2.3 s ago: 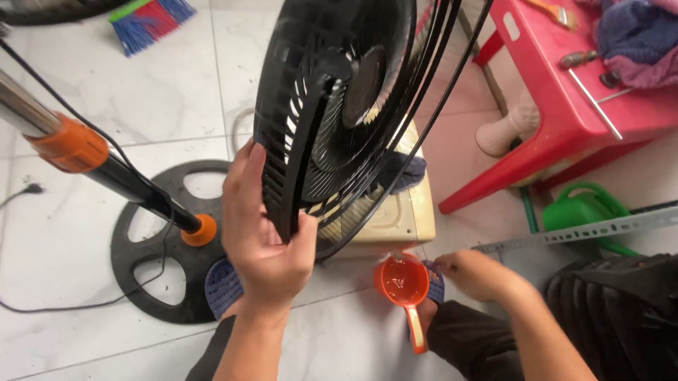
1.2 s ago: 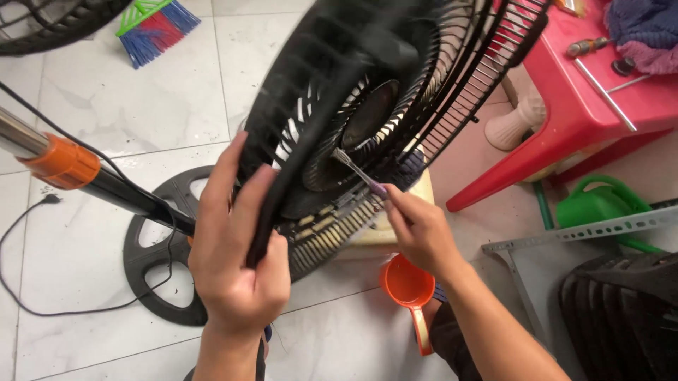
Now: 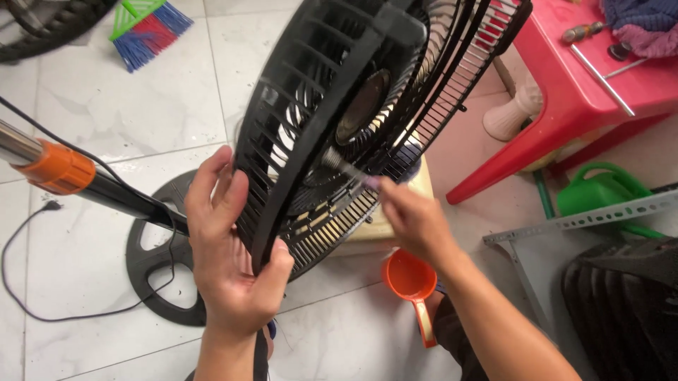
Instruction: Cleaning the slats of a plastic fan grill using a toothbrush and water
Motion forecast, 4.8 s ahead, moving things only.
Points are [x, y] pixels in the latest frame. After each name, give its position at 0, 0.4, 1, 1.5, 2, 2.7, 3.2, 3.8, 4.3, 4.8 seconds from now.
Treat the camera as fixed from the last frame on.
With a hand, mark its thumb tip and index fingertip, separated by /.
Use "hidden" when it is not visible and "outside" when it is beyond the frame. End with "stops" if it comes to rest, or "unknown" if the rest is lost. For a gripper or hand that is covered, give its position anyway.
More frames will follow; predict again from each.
black plastic fan grill: [362, 108] [360, 111] [351, 112] [341, 123] [359, 126] [361, 109] [364, 107] [368, 111] [350, 108] [344, 110]
purple-handled toothbrush: [358, 175] [343, 193] [350, 177] [340, 188] [343, 205] [360, 188] [357, 192] [382, 163] [354, 166] [341, 184]
left hand: [275, 235]/[239, 179] [264, 235]/[224, 177] [265, 245]/[229, 177] [270, 241]/[208, 188] [279, 254]/[223, 206] [280, 253]/[238, 209] [280, 251]/[239, 206] [281, 252]/[244, 206] [269, 239]/[223, 194] [265, 241]/[214, 194]
right hand: [385, 199]/[376, 184] [371, 216]/[359, 200] [371, 203]/[363, 205] [368, 213]/[363, 216] [373, 216]/[357, 216] [380, 212]/[373, 208] [387, 219]/[372, 204] [404, 187]/[398, 175] [373, 200]/[364, 184] [360, 211]/[351, 196]

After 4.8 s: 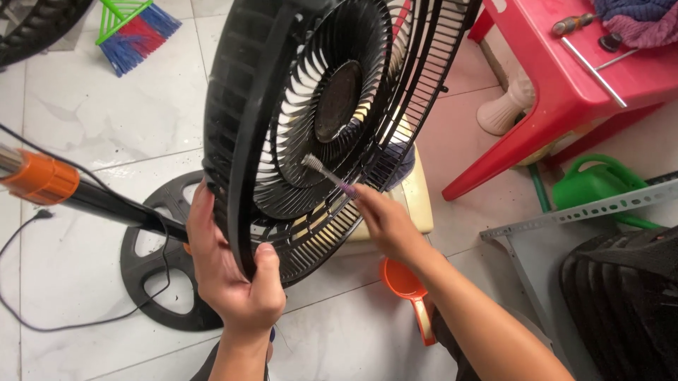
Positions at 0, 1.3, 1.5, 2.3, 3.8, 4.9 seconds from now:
black plastic fan grill: [337, 104] [330, 101] [396, 91] [436, 85] [347, 105] [335, 100]
purple-handled toothbrush: [337, 181] [335, 186] [340, 178] [361, 180] [322, 180] [330, 166]
left hand: [260, 239]/[207, 193] [250, 200]/[193, 135] [311, 154]/[292, 35] [329, 232]/[287, 169] [266, 248]/[218, 197] [253, 246]/[196, 186]
right hand: [357, 208]/[347, 192] [357, 208]/[347, 195] [363, 203]/[354, 190] [385, 201]/[369, 184] [346, 202]/[337, 196] [344, 194]/[333, 189]

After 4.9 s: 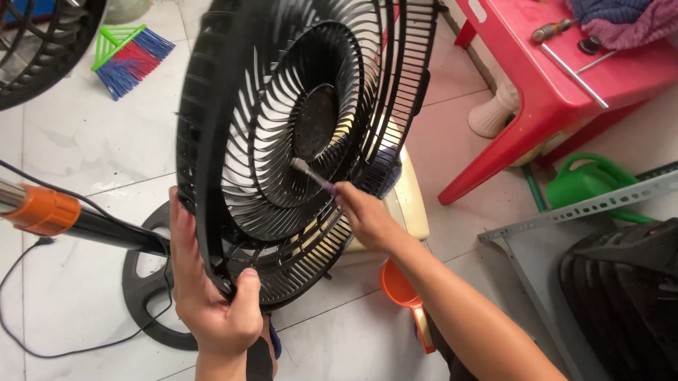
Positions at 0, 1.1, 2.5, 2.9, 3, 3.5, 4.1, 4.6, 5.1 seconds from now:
black plastic fan grill: [314, 125] [324, 124] hidden hidden hidden [335, 117] [339, 126] [339, 126] [333, 124]
purple-handled toothbrush: [321, 181] [317, 205] [312, 214] [325, 189] [312, 211] [311, 219] [328, 202] [348, 195] [339, 189]
left hand: [243, 267]/[184, 215] [254, 271]/[199, 223] unknown
right hand: [336, 208]/[325, 203] [369, 221]/[350, 212] [349, 230]/[340, 229] [353, 215]/[344, 214] [349, 225]/[347, 225] [361, 241]/[338, 218] [356, 228]/[353, 231] [375, 214]/[366, 203] [365, 215]/[357, 196]

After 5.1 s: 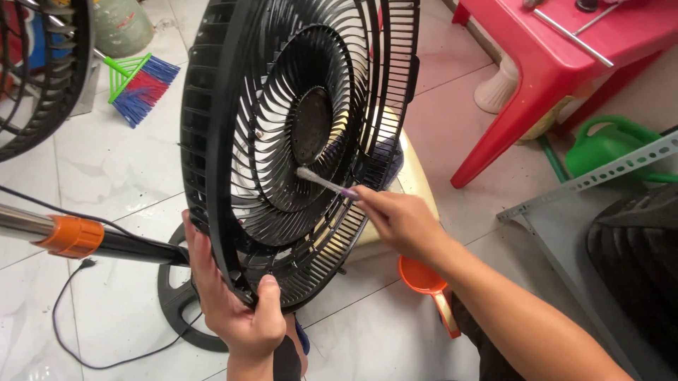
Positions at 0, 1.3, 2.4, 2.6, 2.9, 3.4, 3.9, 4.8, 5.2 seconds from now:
black plastic fan grill: [307, 127] [308, 131] [287, 155] [293, 150] [302, 137] [299, 116] [290, 123] [269, 124] [268, 126]
purple-handled toothbrush: [334, 186] [431, 262] [430, 293] [410, 274] [355, 187] [317, 191] [313, 194] [328, 158] [317, 180]
left hand: [262, 272]/[199, 238] [307, 237]/[232, 189] [256, 265]/[197, 229] [254, 262]/[197, 229] [253, 263]/[197, 226] [243, 245]/[179, 203] [236, 246]/[182, 206] [232, 237]/[180, 196] [233, 235]/[182, 192]
right hand: [362, 209]/[353, 191] [440, 281]/[441, 271] [438, 296]/[441, 300] [421, 281]/[435, 295] [376, 214]/[380, 215] [343, 200]/[340, 201] [341, 204]/[326, 199] [344, 178]/[344, 181] [338, 190]/[336, 193]

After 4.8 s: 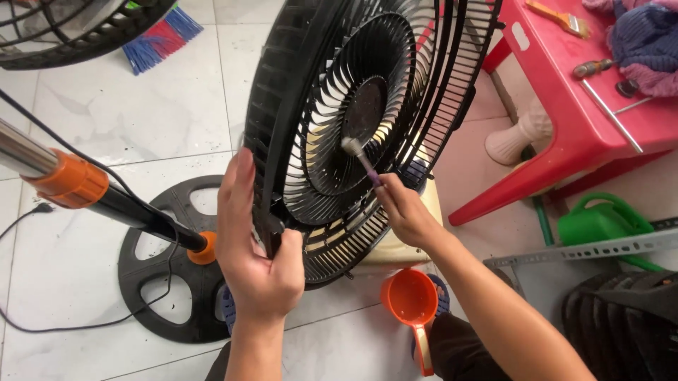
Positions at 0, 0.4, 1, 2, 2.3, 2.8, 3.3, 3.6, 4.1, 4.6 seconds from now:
black plastic fan grill: [366, 114] [364, 116] [359, 121] [364, 117] [395, 129] [602, 152] [634, 197] [640, 215] [518, 183] [473, 137]
purple-handled toothbrush: [367, 165] [345, 185] [343, 186] [359, 180] [383, 196] [398, 209] [435, 194] [469, 204] [450, 297] [425, 296]
left hand: [280, 224]/[250, 164] [282, 222]/[253, 161] [277, 224]/[247, 165] [273, 220]/[244, 161] [308, 200]/[295, 115] [547, 144]/[677, 30] [625, 186]/outside [568, 209]/[622, 146] [390, 268]/[416, 218] [356, 246]/[331, 195]
right hand: [379, 190]/[376, 193] [365, 200]/[361, 202] [362, 205]/[362, 208] [379, 202]/[376, 208] [398, 219]/[400, 226] [414, 242]/[403, 237] [445, 228]/[437, 218] [477, 234]/[469, 223] [470, 306]/[465, 295] [439, 308]/[437, 310]

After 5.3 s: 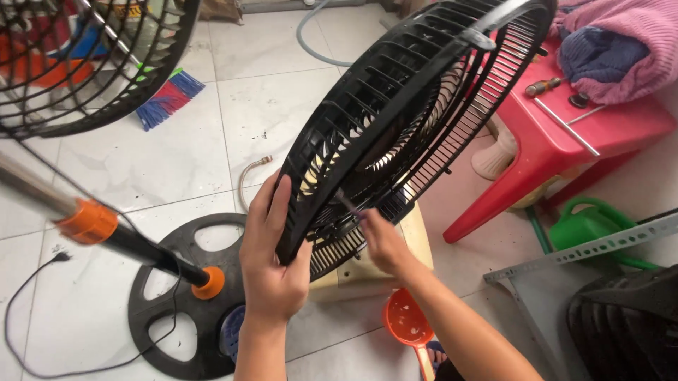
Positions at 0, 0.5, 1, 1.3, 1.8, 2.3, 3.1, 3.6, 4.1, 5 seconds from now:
black plastic fan grill: [397, 135] [383, 131] [364, 133] [363, 138] [356, 136] [350, 136] [337, 147] [363, 147] [524, 140] [421, 168]
purple-handled toothbrush: [352, 206] [349, 198] [357, 183] [363, 196] [354, 199] [364, 188] [360, 194] [444, 264] [421, 325] [440, 262]
left hand: [297, 235]/[283, 183] [293, 226]/[279, 169] [287, 226]/[266, 170] [287, 225]/[268, 169] [284, 224]/[262, 165] [283, 222]/[261, 166] [275, 222]/[252, 167] [288, 189]/[290, 113] [504, 109]/[486, 95] [333, 209]/[352, 165]
right hand: [365, 221]/[365, 226] [363, 211]/[360, 214] [363, 207]/[364, 213] [372, 217]/[371, 221] [376, 204]/[376, 212] [380, 212]/[378, 217] [376, 205]/[384, 211] [462, 275]/[456, 282] [439, 337]/[438, 343] [462, 278]/[451, 275]

